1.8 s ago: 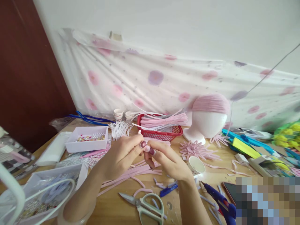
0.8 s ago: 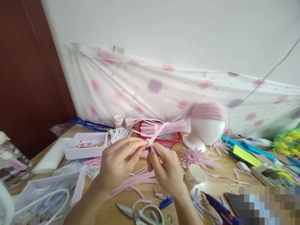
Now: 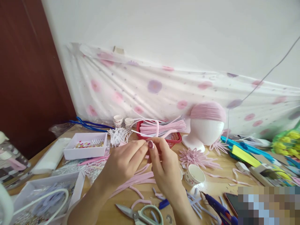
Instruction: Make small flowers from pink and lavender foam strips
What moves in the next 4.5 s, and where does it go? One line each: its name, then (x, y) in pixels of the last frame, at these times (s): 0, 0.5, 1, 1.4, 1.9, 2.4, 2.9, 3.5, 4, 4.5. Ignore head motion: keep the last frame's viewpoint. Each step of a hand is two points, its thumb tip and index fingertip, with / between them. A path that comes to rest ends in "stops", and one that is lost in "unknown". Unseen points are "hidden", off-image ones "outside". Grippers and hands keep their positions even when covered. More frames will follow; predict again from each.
pink strip flower: (149, 141) (152, 144) (151, 147) (151, 147) (149, 147) (149, 148) (149, 147) (149, 150) (146, 139) (149, 144)
left hand: (144, 151)/(149, 145) (148, 152)/(152, 154) (146, 151)/(148, 156) (147, 149)/(150, 157) (148, 142)/(147, 153) (148, 144)/(149, 153) (150, 146)/(148, 145) (147, 154)/(145, 148) (145, 139)/(144, 139) (149, 145)/(149, 149)
right hand: (152, 146)/(150, 144) (154, 143)/(152, 151) (154, 144)/(153, 153) (154, 144)/(153, 152) (155, 145)/(150, 146) (155, 154)/(151, 141) (158, 146)/(153, 148) (154, 148)/(156, 149) (167, 138)/(169, 147) (151, 150)/(149, 162)

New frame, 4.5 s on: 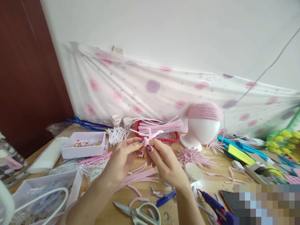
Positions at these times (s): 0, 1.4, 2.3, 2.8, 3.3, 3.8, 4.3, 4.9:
pink strip flower: (146, 141) (148, 143) (145, 141) (142, 142) (143, 152) (143, 146) (144, 150) (144, 150)
left hand: (146, 142)/(147, 146) (146, 143)/(147, 145) (143, 142)/(145, 147) (146, 145)/(143, 146) (147, 158)/(142, 159) (146, 145)/(141, 158) (145, 143)/(141, 156) (146, 143)/(139, 155)
right hand: (149, 147)/(147, 158) (148, 149)/(151, 157) (148, 148)/(151, 157) (147, 149)/(147, 157) (148, 158)/(153, 164) (144, 156)/(146, 167) (147, 155)/(150, 170) (147, 155)/(150, 167)

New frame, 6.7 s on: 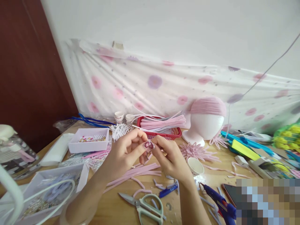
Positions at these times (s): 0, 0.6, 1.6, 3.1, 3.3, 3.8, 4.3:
left hand: (150, 142)/(147, 146) (152, 139)/(148, 141) (152, 139)/(152, 152) (149, 144)/(150, 154) (151, 144)/(152, 154) (149, 143)/(148, 150) (143, 142)/(145, 149)
right hand: (151, 145)/(154, 154) (155, 143)/(154, 147) (154, 138)/(155, 154) (158, 147)/(156, 161) (155, 146)/(157, 161) (153, 140)/(152, 145) (151, 139)/(150, 147)

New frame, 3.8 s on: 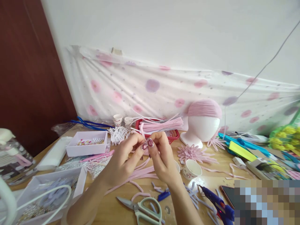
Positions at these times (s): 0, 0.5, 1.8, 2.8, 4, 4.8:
left hand: (146, 144)/(145, 151) (140, 144)/(142, 150) (144, 141)/(144, 151) (143, 144)/(139, 158) (144, 141)/(142, 153) (145, 145)/(146, 154)
right hand: (150, 142)/(149, 147) (148, 141)/(147, 148) (153, 143)/(152, 133) (147, 151)/(144, 145) (148, 145)/(153, 158) (155, 150)/(159, 161)

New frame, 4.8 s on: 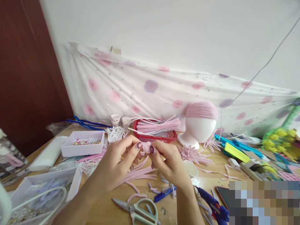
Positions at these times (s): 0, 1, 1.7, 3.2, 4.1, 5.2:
pink strip flower: (146, 148) (142, 146) (142, 143) (147, 155) (147, 150) (147, 144)
left hand: (142, 146)/(143, 155) (139, 142)/(144, 146) (139, 140)/(141, 143) (145, 156)/(147, 161) (144, 151)/(143, 154) (142, 149)/(147, 154)
right hand: (152, 150)/(156, 162) (148, 151)/(144, 158) (145, 144)/(143, 155) (148, 149)/(153, 163) (161, 143)/(152, 163) (149, 140)/(154, 154)

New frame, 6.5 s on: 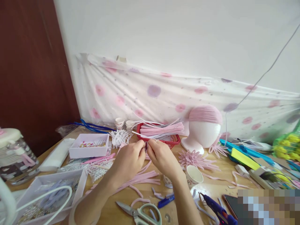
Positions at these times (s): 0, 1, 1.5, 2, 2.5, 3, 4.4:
pink strip flower: (146, 146) (151, 151) (158, 153) (156, 154) (153, 154) (156, 151) (147, 151)
left hand: (142, 147)/(142, 154) (148, 151)/(149, 157) (148, 157)/(157, 156) (151, 156)/(152, 164) (155, 156)/(152, 164) (150, 149)/(149, 151) (147, 146)/(149, 160)
right hand: (148, 146)/(150, 154) (152, 145)/(159, 159) (157, 137)/(157, 157) (153, 142)/(158, 157) (172, 139)/(166, 162) (158, 144)/(163, 160) (149, 148)/(152, 163)

